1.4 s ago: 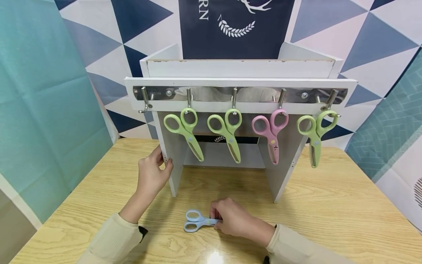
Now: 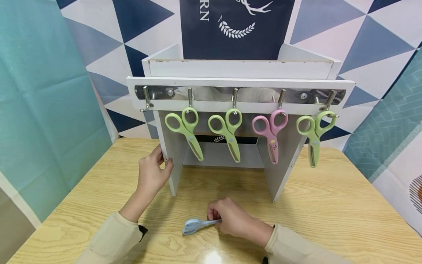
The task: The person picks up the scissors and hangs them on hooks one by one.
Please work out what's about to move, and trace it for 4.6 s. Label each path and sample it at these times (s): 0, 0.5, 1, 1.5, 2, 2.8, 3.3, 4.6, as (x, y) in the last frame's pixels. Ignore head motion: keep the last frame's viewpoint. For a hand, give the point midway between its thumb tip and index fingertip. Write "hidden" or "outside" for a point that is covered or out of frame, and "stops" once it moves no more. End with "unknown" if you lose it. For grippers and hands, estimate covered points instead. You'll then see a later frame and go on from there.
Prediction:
blue scissors: (203, 224) (201, 225) (202, 224) (203, 220) (204, 216) (205, 210) (207, 200) (199, 191)
right hand: (223, 223) (220, 224) (219, 224) (219, 222) (220, 219) (222, 213) (221, 206) (213, 198)

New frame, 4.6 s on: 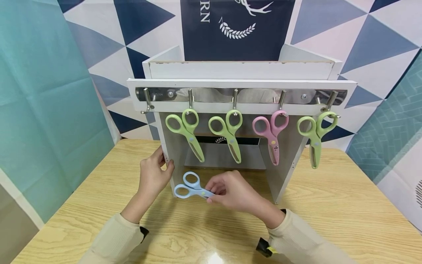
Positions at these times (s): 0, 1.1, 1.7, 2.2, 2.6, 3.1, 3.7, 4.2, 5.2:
blue scissors: (200, 192) (187, 176) (178, 170) (172, 161) (168, 155) (161, 146) (155, 141) (149, 134) (153, 134)
right hand: (214, 199) (202, 185) (193, 178) (187, 171) (184, 165) (177, 156) (172, 151) (165, 145) (172, 162)

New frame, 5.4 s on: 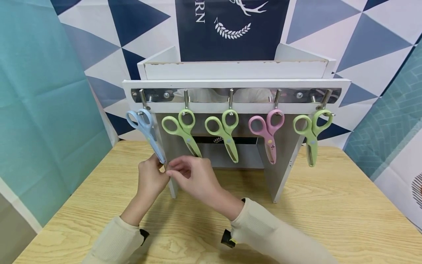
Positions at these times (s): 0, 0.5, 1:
right hand: (175, 170) (208, 196) (243, 199)

